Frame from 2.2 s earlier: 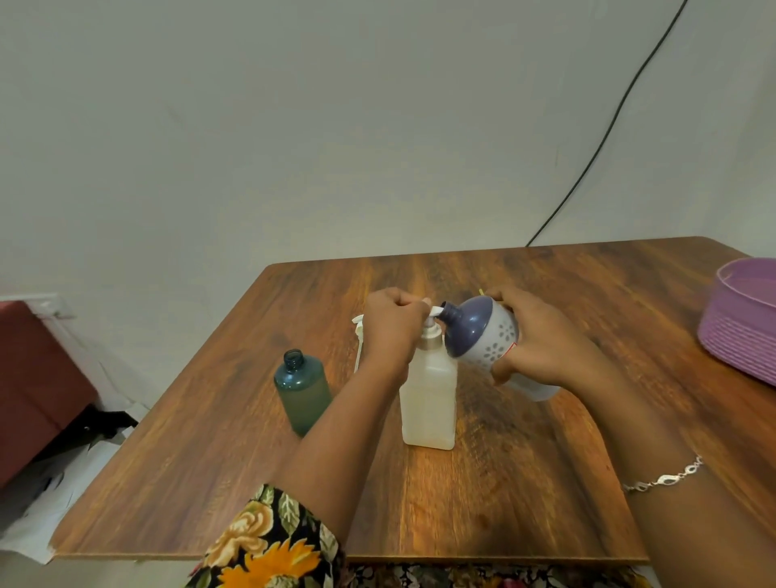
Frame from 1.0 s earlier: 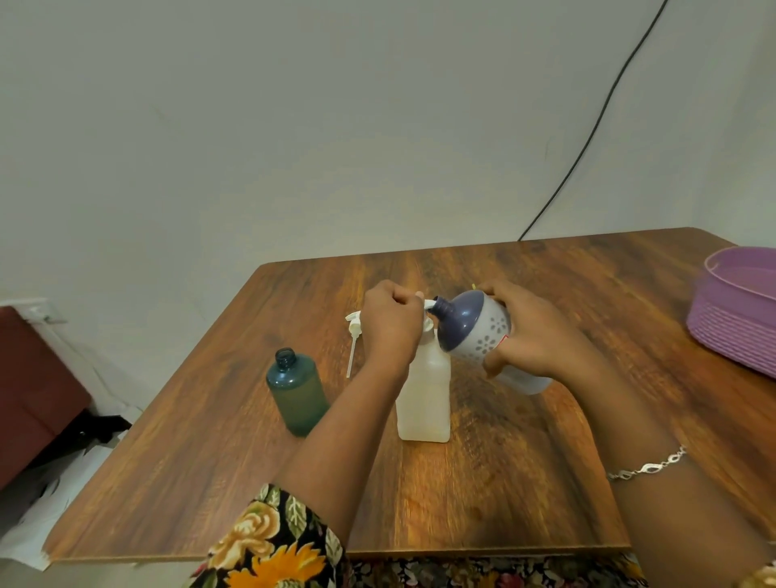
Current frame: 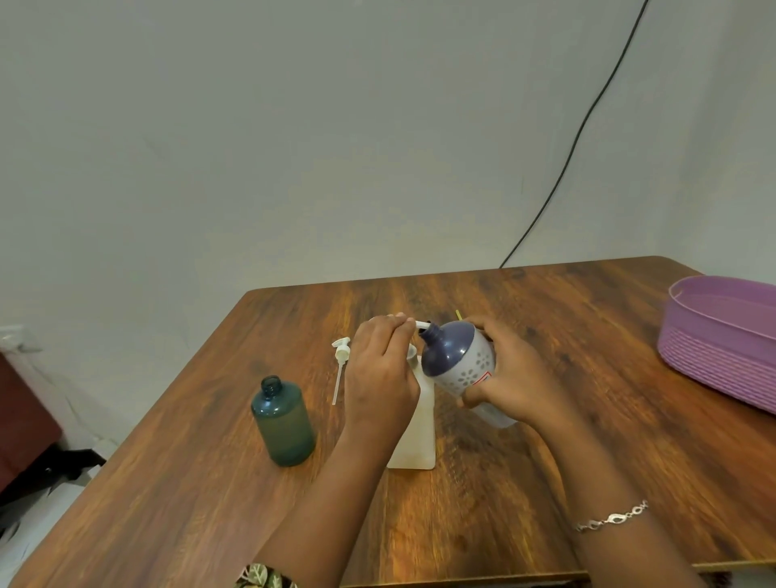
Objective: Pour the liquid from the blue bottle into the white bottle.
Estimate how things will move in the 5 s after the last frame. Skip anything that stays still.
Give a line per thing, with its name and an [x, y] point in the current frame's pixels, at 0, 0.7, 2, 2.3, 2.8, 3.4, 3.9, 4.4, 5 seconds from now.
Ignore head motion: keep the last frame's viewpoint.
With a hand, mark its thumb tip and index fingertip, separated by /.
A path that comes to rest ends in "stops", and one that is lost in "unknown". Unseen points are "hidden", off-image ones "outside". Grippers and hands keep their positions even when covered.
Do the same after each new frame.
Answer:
left hand: [402, 345]/[409, 326] [403, 336]/[407, 339] [397, 339]/[405, 338] [402, 326]/[406, 329] [402, 330]/[411, 333] [404, 332]/[409, 338] [403, 331]/[406, 338] [406, 319]/[409, 336] [398, 323]/[408, 326]

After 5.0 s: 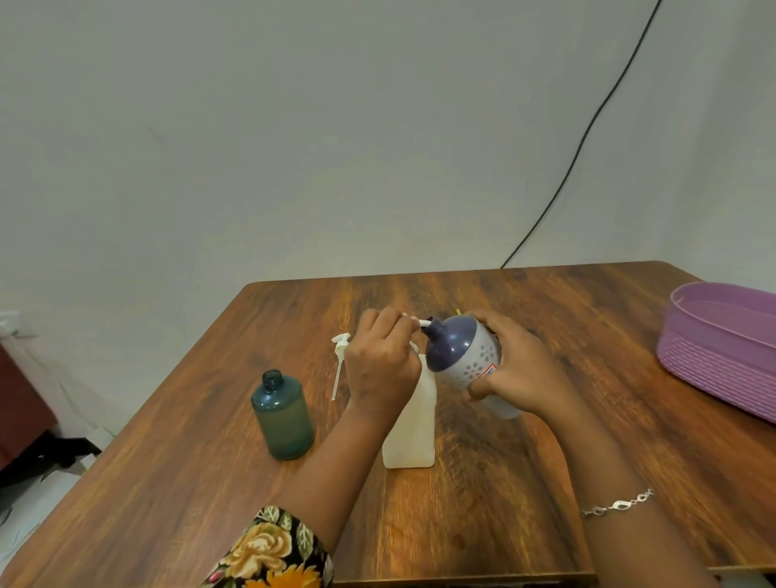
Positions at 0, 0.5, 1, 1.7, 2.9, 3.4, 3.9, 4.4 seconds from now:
blue-topped bottle with flower print: [468, 358] [471, 360] [465, 358] [468, 364] [464, 355] [462, 360] [462, 364] [472, 378]
left hand: [403, 321]/[412, 323] [400, 326]/[410, 325] [404, 321]/[413, 323] [406, 328]/[412, 337] [406, 321]/[412, 326] [406, 329]/[412, 335] [408, 343]/[415, 324] [424, 375]/[409, 320]
right hand: [465, 389]/[462, 314] [466, 394]/[463, 321] [458, 392]/[459, 316] [463, 398]/[459, 324] [456, 389]/[456, 313] [456, 393]/[456, 317] [455, 397]/[452, 325] [463, 410]/[466, 335]

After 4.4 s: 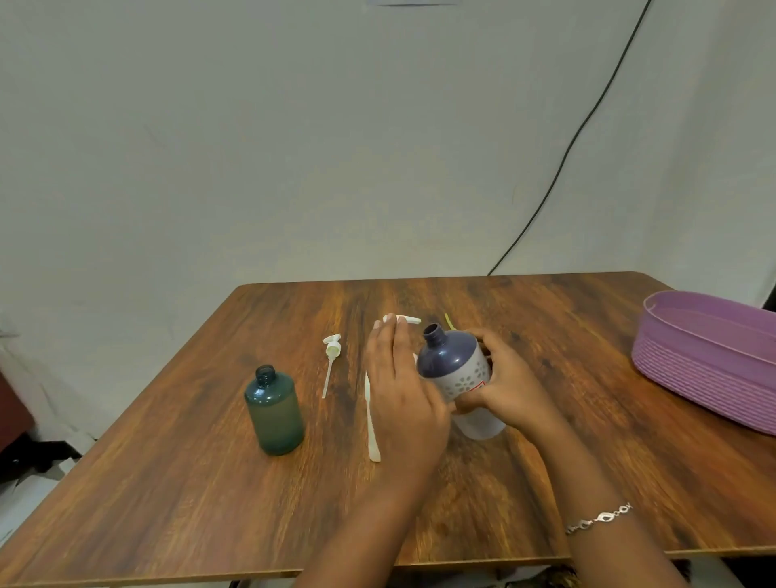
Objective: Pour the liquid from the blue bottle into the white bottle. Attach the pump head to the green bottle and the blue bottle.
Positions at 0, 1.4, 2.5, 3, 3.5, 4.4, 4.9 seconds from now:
blue-topped bottle with flower print: [457, 373] [540, 401] [531, 406] stops
left hand: [412, 368]/[399, 317] [552, 400]/[512, 352] [538, 389]/[503, 346] [499, 394]/[488, 355] [488, 386]/[477, 343] [342, 357]/[336, 337] [329, 367]/[331, 357]
right hand: [448, 403]/[452, 333] [529, 428]/[542, 373] [549, 413]/[571, 349] [543, 371]/[555, 332] [498, 302]/[504, 280] [449, 328]/[450, 318] [455, 336]/[454, 332]

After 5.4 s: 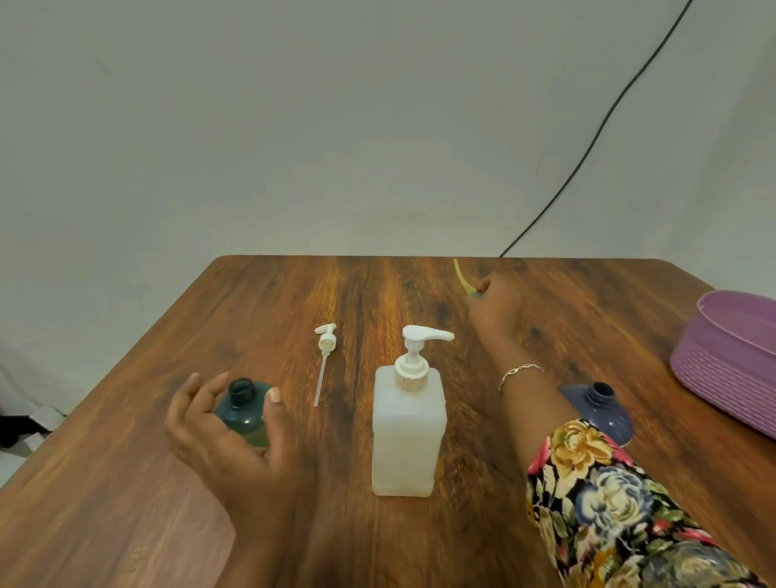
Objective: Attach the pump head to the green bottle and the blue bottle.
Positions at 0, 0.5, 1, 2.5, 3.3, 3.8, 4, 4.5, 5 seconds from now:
green bottle: [247, 418] [262, 422] [263, 422] [260, 429] stops
green pump head with yellow tube: [473, 291] [421, 202] [290, 255] [258, 377] [256, 360] [255, 360] [255, 357] [259, 357] [261, 347]
left hand: [272, 388]/[232, 373] [279, 394]/[220, 361] [276, 406]/[238, 377] [276, 411]/[231, 385] stops
right hand: [480, 295]/[480, 290] [430, 186]/[421, 183] [263, 233]/[255, 242] [225, 376]/[226, 366] [235, 398]/[222, 363] [221, 404]/[237, 378] [225, 397]/[229, 368] [241, 386]/[220, 367] [232, 387]/[225, 348]

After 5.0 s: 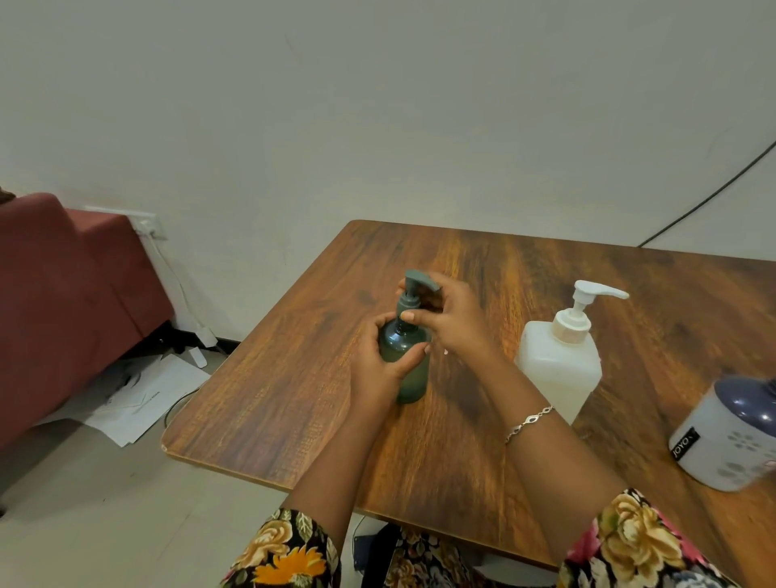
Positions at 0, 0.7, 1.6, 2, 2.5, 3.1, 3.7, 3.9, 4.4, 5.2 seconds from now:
green bottle: [405, 360] [405, 362] [405, 361] [405, 361] [404, 360] [404, 361] [409, 359] [407, 356] [410, 330] [705, 176]
green pump head with yellow tube: [413, 292] [405, 302] [409, 299] [409, 303] [409, 301] [409, 302] [409, 303] [408, 302] [417, 264] outside
left hand: [427, 346]/[402, 315] [422, 346]/[399, 314] [423, 346]/[400, 317] [423, 345]/[399, 315] [422, 346]/[399, 317] [424, 347]/[401, 317] [421, 354]/[400, 312] [417, 370]/[395, 322] [419, 344]/[404, 296] outside/[686, 98]
right hand: [400, 316]/[399, 283] [386, 329]/[406, 303] [394, 325]/[396, 295] [403, 329]/[396, 297] [401, 325]/[393, 296] [400, 323]/[394, 298] [386, 340]/[402, 301] [385, 373]/[414, 318] [389, 336]/[418, 286] [715, 150]/[732, 85]

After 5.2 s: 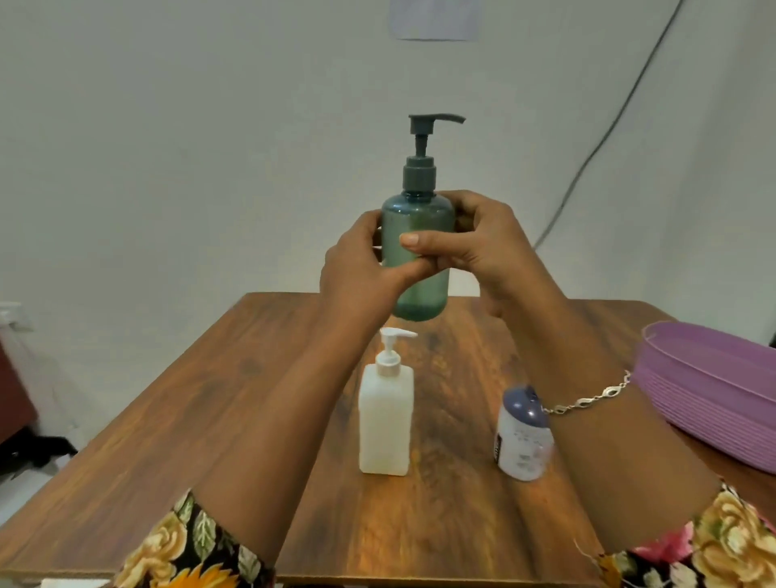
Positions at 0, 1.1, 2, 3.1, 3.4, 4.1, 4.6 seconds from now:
green bottle: [417, 255] [628, 424] [600, 440] [570, 454] stops
green pump head with yellow tube: [422, 150] [631, 370] [605, 388] [594, 390] [594, 390] hidden hidden
left hand: [441, 251]/[401, 209] [617, 439]/[598, 401] [598, 480]/[577, 421] [376, 389]/[358, 352] [301, 358]/[304, 347] [304, 330]/[325, 361] [301, 326]/[324, 343]
right hand: [401, 242]/[421, 202] [608, 434]/[629, 388] [585, 448]/[604, 401] [391, 403]/[397, 377] [296, 355]/[286, 337] [336, 352]/[346, 348] [336, 347]/[328, 346]

